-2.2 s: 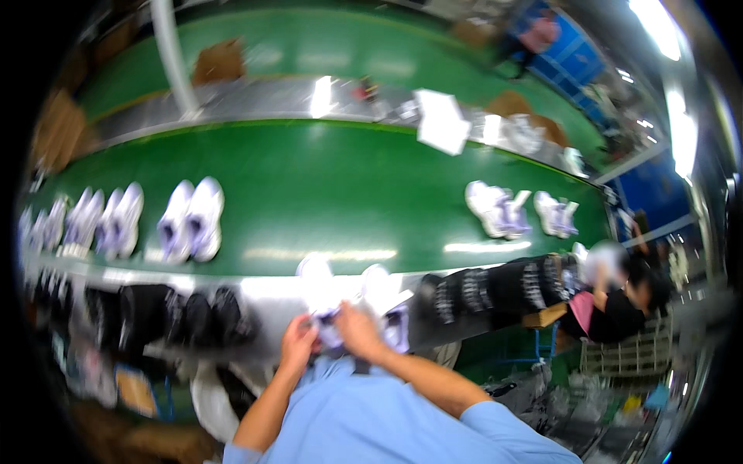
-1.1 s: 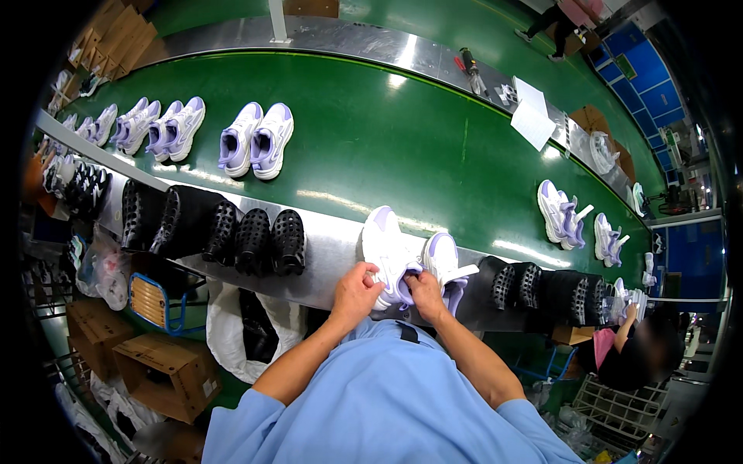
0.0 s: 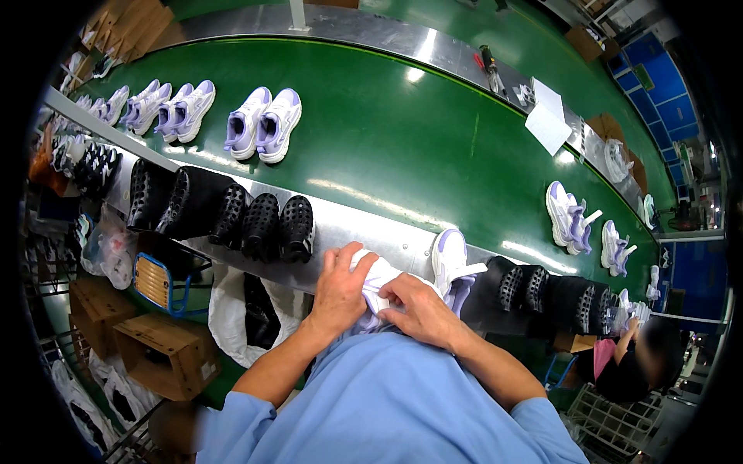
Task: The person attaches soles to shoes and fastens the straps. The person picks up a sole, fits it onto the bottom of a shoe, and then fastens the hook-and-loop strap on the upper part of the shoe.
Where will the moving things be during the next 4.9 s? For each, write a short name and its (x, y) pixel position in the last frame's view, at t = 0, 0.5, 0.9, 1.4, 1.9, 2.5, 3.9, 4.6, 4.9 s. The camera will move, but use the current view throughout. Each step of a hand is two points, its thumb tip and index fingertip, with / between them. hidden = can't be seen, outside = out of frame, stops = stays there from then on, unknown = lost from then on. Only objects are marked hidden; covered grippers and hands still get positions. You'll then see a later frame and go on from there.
white and lilac sneaker: (378, 287) (380, 293) (382, 297) (381, 291) (380, 295) (380, 258) (381, 244) stops
left hand: (354, 283)/(374, 256) (363, 292)/(382, 263) (360, 297)/(379, 267) (361, 285)/(384, 256) (367, 295)/(387, 265) (356, 290)/(349, 273) (378, 268)/(378, 262) (430, 279)/(427, 272) (426, 265)/(423, 262)
right hand: (385, 311)/(385, 295) (385, 317)/(388, 307) (387, 325)/(390, 320) (391, 316)/(396, 310) (383, 313)/(393, 304) (382, 297)/(396, 284) (384, 276)/(394, 275) (421, 295)/(428, 294) (445, 281)/(447, 266)

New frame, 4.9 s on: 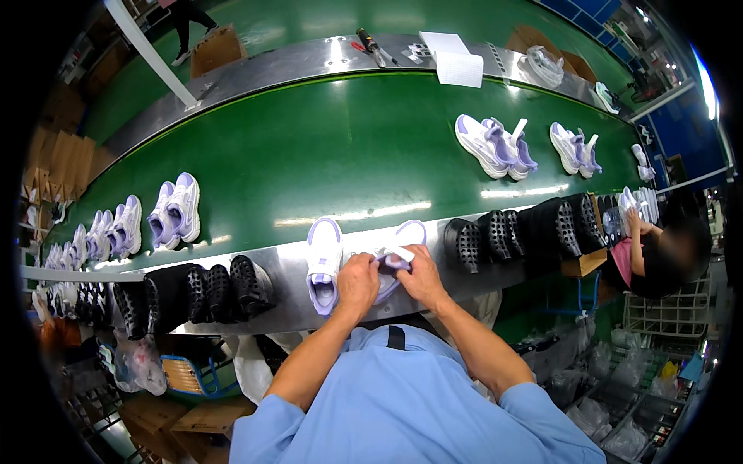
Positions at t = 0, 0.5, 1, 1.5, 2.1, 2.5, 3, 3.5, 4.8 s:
white and lilac sneaker: (398, 259) (392, 250) (375, 250) (376, 254) (369, 253) (371, 254) (371, 254) (378, 258) (380, 259)
left hand: (376, 263)/(372, 262) (402, 279)/(387, 277) (379, 273)/(370, 281) (377, 281)/(367, 285) (358, 278)/(354, 273) (374, 279)/(364, 284) (373, 280)/(365, 286) (374, 279)/(365, 284) (372, 282)/(364, 278)
right hand: (400, 270)/(395, 255) (392, 283)/(400, 282) (381, 280)/(386, 289) (388, 278)/(389, 284) (367, 289)/(376, 291) (365, 287)/(373, 294) (365, 288)/(372, 292) (368, 246)/(374, 258) (392, 279)/(397, 276)

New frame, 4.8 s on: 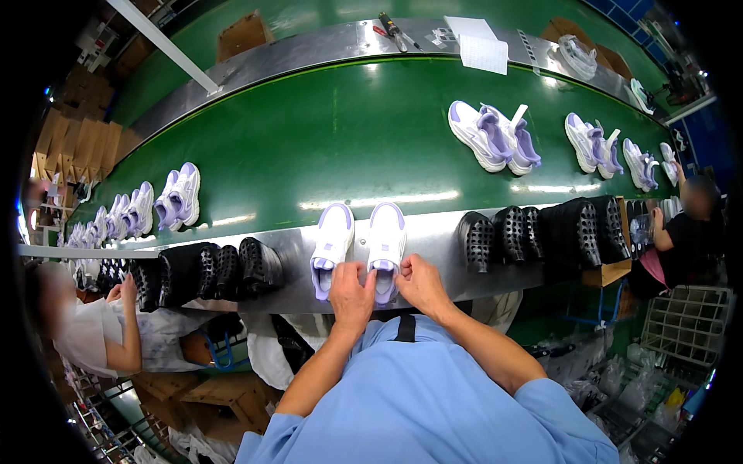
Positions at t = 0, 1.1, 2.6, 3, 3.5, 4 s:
white and lilac sneaker: (332, 248) (322, 247) (264, 182) stops
white and lilac sneaker: (385, 248) (360, 242) (293, 175) stops
white and lilac sneaker: (478, 136) (478, 136) (337, 199) (317, 251) (331, 275) (340, 271)
white and lilac sneaker: (518, 144) (518, 144) (387, 191) (356, 248) (372, 263) (388, 259)
left hand: (374, 272)/(366, 267) (366, 298)/(361, 280) (362, 246)/(342, 222) (334, 271)/(327, 245) (366, 263)/(356, 249) (383, 241)/(375, 248)
right hand: (396, 270)/(403, 267) (372, 267)/(382, 260) (396, 213)/(407, 204) (364, 301)/(363, 284) (528, 253)/(548, 254) (533, 264)/(546, 266)

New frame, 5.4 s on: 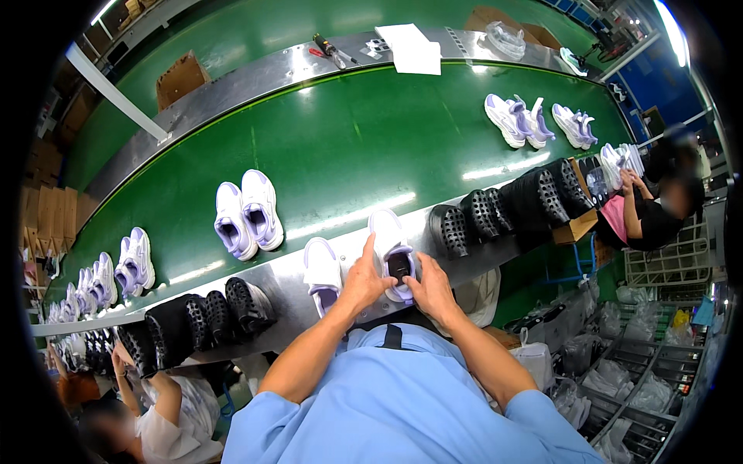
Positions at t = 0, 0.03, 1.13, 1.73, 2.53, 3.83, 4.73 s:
white and lilac sneaker: (324, 276) (324, 276) (324, 276) (328, 282) (343, 256) (348, 267) (346, 263)
white and lilac sneaker: (394, 254) (394, 254) (374, 260) (377, 245) stops
black perforated shoe insert: (199, 324) (199, 324) (199, 324) (189, 324) (340, 308) (355, 278) hidden
left hand: (393, 276)/(371, 232) (394, 278)/(371, 235) (279, 321)/(272, 317) (204, 345)/(184, 346) (313, 259)/(316, 260) (348, 274)/(351, 263) (326, 284)/(323, 271)
right hand: (408, 275)/(419, 256) (406, 276)/(417, 258) (401, 282)/(416, 276) (362, 308)/(373, 303) (347, 320)/(363, 289) (361, 289)/(362, 277) (346, 290)/(335, 284)

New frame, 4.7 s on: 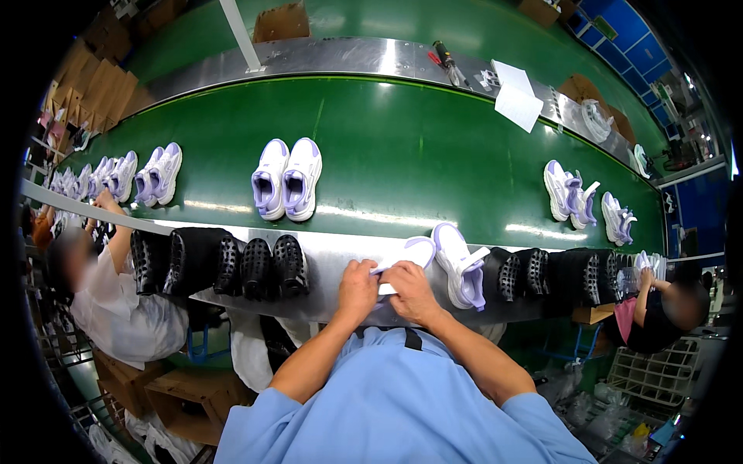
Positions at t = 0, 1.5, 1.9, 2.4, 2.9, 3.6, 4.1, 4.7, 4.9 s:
white and lilac sneaker: (398, 267) (399, 291) (383, 287) (385, 299) (374, 298) (388, 267) (369, 264) stops
left hand: (372, 279)/(374, 265) (380, 315)/(369, 297) (354, 291)/(366, 263) (368, 296)/(386, 271) (348, 305)/(347, 282) (365, 289)/(364, 284) (405, 290)/(398, 280) (416, 283)/(412, 280) (419, 286)/(412, 284)
right hand: (392, 292)/(385, 283) (406, 290)/(406, 289) (409, 300)/(412, 295) (394, 304)/(400, 302) (388, 279)/(392, 270) (392, 294)/(393, 285) (427, 310)/(434, 296) (435, 298)/(434, 282) (438, 295)/(447, 277)

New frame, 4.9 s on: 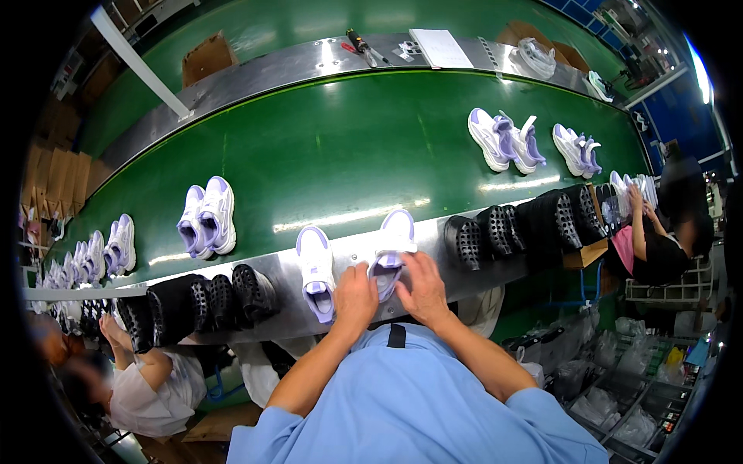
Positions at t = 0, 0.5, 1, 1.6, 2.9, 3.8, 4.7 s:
white and lilac sneaker: (392, 254) (387, 247) (387, 244) (400, 272) (385, 265) (392, 266) (346, 260)
left hand: (378, 277)/(371, 277) (377, 266)/(366, 273) (374, 274)/(363, 279) (363, 277)/(355, 267) (364, 284)/(361, 290) (373, 288)/(368, 281) (339, 323)/(347, 303)
right hand: (399, 282)/(402, 261) (375, 284)/(376, 293) (369, 286)/(368, 286) (375, 241)/(373, 257) (381, 279)/(384, 285) (390, 296)/(398, 291) (357, 281)/(367, 275)

